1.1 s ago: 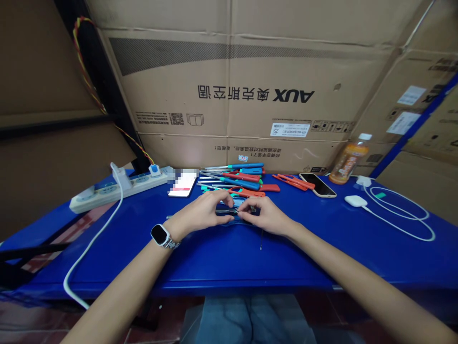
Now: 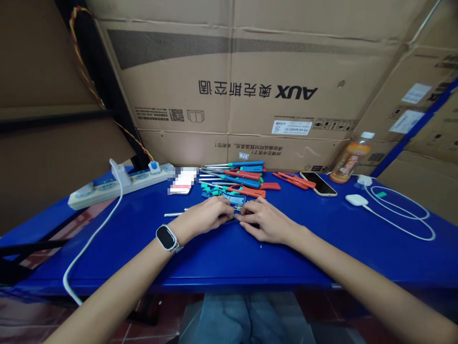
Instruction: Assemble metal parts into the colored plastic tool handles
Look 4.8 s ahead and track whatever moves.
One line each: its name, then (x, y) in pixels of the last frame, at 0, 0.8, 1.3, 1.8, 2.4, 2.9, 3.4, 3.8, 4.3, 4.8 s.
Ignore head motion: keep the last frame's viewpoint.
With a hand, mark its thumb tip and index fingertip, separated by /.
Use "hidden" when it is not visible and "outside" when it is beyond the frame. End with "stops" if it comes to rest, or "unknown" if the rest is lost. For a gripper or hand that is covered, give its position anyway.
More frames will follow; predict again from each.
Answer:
metal tube assembly with black body and blue wire: (235, 217) (235, 212) (232, 206) (232, 206) (232, 206) (232, 206) (232, 206) (235, 205) (236, 206) (237, 210)
metal tube with white wire: hidden (233, 207) (230, 205) (230, 194) (226, 192) (227, 191) (230, 187) (226, 185) (224, 181) (220, 182)
left hand: (228, 218)/(229, 223) (220, 206)/(222, 207) (216, 207)/(218, 208) (214, 197)/(215, 198) (214, 195)/(217, 196) (213, 194)/(220, 193) (214, 193)/(217, 195) (215, 189)/(221, 185) (214, 187)/(221, 181) (208, 187)/(215, 182)
right hand: (241, 223)/(237, 224) (253, 217)/(251, 218) (250, 210)/(252, 210) (250, 208)/(248, 208) (245, 203)/(247, 205) (244, 200)/(241, 197) (247, 190)/(243, 188) (247, 209)/(245, 207) (248, 214)/(249, 212) (250, 218)/(248, 216)

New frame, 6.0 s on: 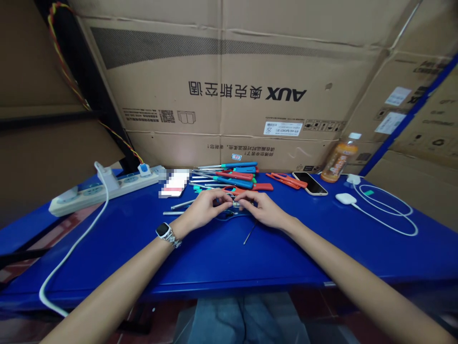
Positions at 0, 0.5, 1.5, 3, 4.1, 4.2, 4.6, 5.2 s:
metal tube assembly with black body and blue wire: (233, 209) (235, 210) (234, 212) (232, 213) (231, 212) (230, 213) (219, 213) (219, 213)
left hand: (234, 204)/(233, 206) (233, 209)/(234, 210) (229, 214)/(232, 213) (225, 213)/(233, 214) (220, 210)/(226, 209) (217, 207)/(224, 208) (203, 197)/(208, 200) (190, 198)/(194, 198)
right hand: (240, 201)/(234, 203) (241, 201)/(242, 207) (240, 203)/(240, 208) (242, 212)/(237, 214) (249, 216)/(242, 215) (248, 214)/(241, 212) (231, 195)/(228, 197) (209, 191)/(209, 191)

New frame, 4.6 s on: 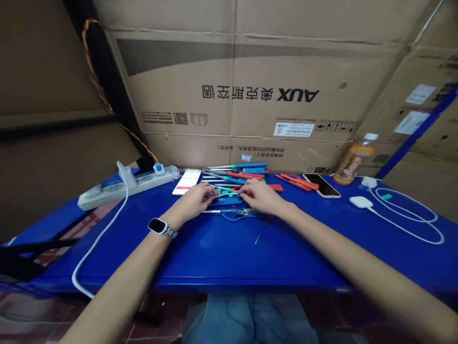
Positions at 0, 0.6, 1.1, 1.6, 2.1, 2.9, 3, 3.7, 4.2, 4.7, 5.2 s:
small piece of green tape: hidden (208, 188) (208, 187) (232, 192) (233, 194) (236, 201) (234, 201) (232, 215) (232, 214) (237, 215) (238, 212)
left hand: (214, 196)/(218, 198) (201, 196)/(205, 197) (205, 195)/(207, 189) (234, 199)/(231, 201) (235, 199)/(232, 206) (232, 201)/(234, 202) (232, 202)/(233, 203) (229, 211)/(230, 214) (228, 211)/(230, 213) (230, 212)/(233, 214) (229, 220)/(231, 220)
right hand: (241, 195)/(237, 196) (220, 191)/(219, 191) (214, 191)/(215, 192) (231, 195)/(233, 195) (232, 196)/(233, 193) (236, 195)/(238, 197) (234, 203)/(238, 202) (250, 218)/(245, 220) (248, 217)/(245, 222) (245, 216)/(243, 218) (238, 215)/(235, 213)

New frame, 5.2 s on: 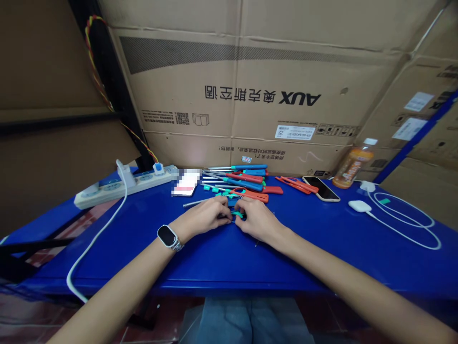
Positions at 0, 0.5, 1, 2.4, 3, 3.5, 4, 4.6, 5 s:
metal tube assembly with black body and blue wire: (233, 217) (235, 210) (229, 215) (231, 215) (232, 215) (232, 214) (235, 213) (245, 210) (246, 209)
left hand: (230, 222)/(231, 223) (224, 217)/(226, 221) (226, 218)/(227, 221) (229, 217)/(228, 222) (229, 217)/(228, 221) (230, 217)/(231, 220) (229, 217)/(229, 221) (232, 213)/(233, 213) (233, 212)/(234, 214)
right hand: (239, 217)/(235, 215) (241, 208)/(238, 207) (235, 213)/(232, 211) (238, 212)/(234, 214) (237, 212)/(236, 214) (239, 213)/(236, 212) (239, 216)/(235, 211) (256, 210)/(251, 210) (254, 208)/(249, 208)

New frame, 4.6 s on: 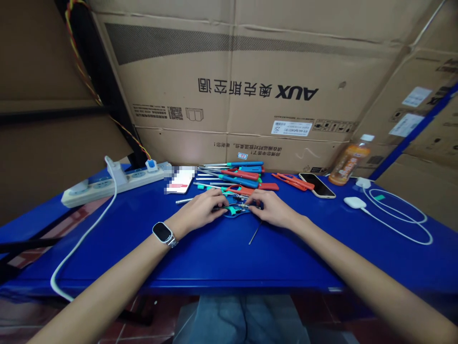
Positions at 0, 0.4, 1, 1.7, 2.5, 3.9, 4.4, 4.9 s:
metal tube assembly with black body and blue wire: (238, 207) (238, 207) (237, 207) (237, 209) (233, 208) (228, 211) stops
right hand: (251, 207)/(246, 207) (249, 206)/(243, 206) (246, 211)/(236, 202) (244, 214)/(236, 208) (241, 216)/(233, 213) (232, 211)/(229, 208) stops

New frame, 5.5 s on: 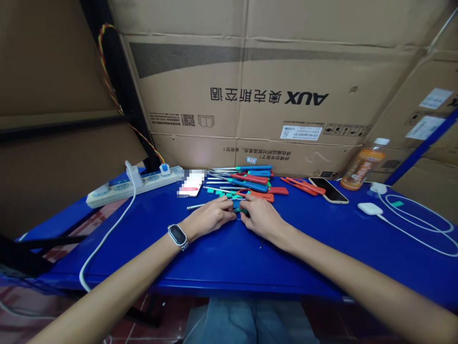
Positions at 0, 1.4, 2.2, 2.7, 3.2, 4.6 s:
metal tube assembly with black body and blue wire: (238, 211) (239, 214) (240, 213) (239, 212) (240, 213) (249, 211)
left hand: (235, 217)/(236, 222) (234, 217)/(235, 220) (238, 218)/(236, 222) (238, 218)/(236, 222) (235, 218)/(237, 221) (238, 215)/(244, 214)
right hand: (243, 212)/(242, 215) (243, 213)/(243, 214) (244, 216)/(241, 213) (243, 216)/(241, 213) (243, 215)/(241, 213) (261, 215)/(254, 212)

